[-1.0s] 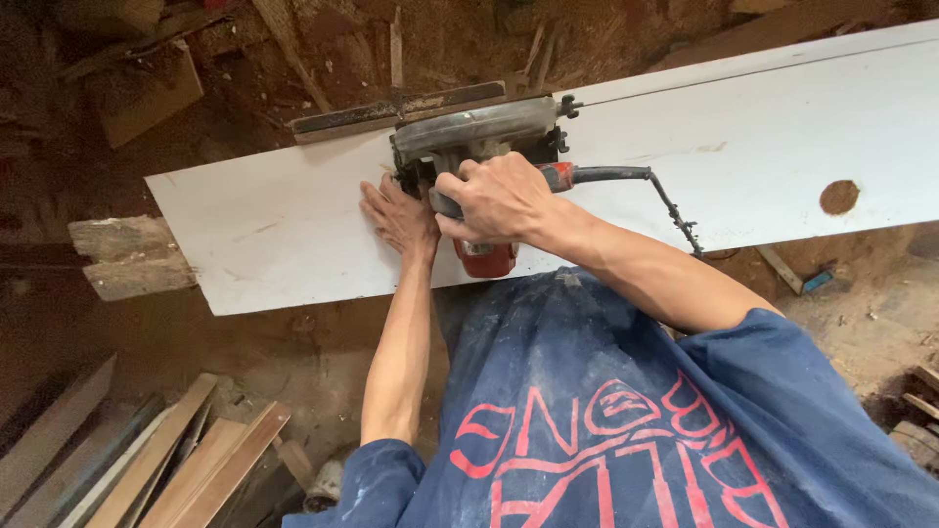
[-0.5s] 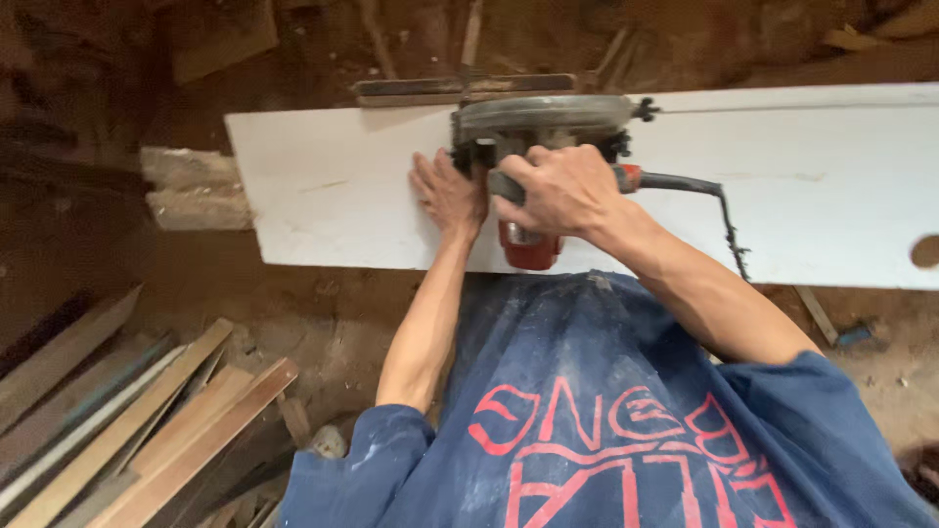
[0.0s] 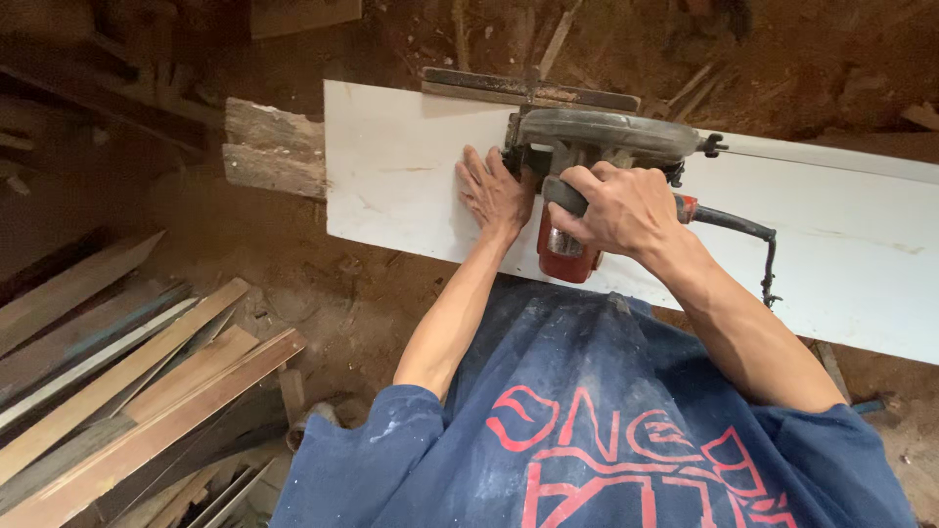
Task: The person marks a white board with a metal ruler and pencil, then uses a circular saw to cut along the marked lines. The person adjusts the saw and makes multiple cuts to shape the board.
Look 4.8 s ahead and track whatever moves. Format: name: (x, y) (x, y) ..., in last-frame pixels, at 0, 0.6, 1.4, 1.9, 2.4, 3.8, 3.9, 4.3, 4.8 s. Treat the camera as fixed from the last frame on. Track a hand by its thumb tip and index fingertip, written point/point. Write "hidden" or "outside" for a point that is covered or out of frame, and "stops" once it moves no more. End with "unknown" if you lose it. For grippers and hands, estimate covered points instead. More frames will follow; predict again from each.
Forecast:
red and grey circular saw: (593, 169) (537, 158) (469, 146) (433, 139) (408, 140) (354, 129) (350, 132) (346, 132) (337, 129)
left hand: (534, 169)/(491, 149) (487, 161)/(448, 141) (429, 151)/(395, 134) (396, 147)/(362, 129) (373, 147)/(338, 125) (325, 137)/(297, 115) (319, 135)/(294, 114) (317, 137)/(291, 115) (307, 132)/(284, 113)
right hand: (554, 209)/(571, 181) (490, 199)/(508, 173) (414, 185)/(430, 160) (373, 176)/(390, 154) (337, 170)/(354, 146) (275, 155)/(294, 134) (272, 155)/(291, 134) (268, 159)/(288, 135) (253, 156)/(273, 134)

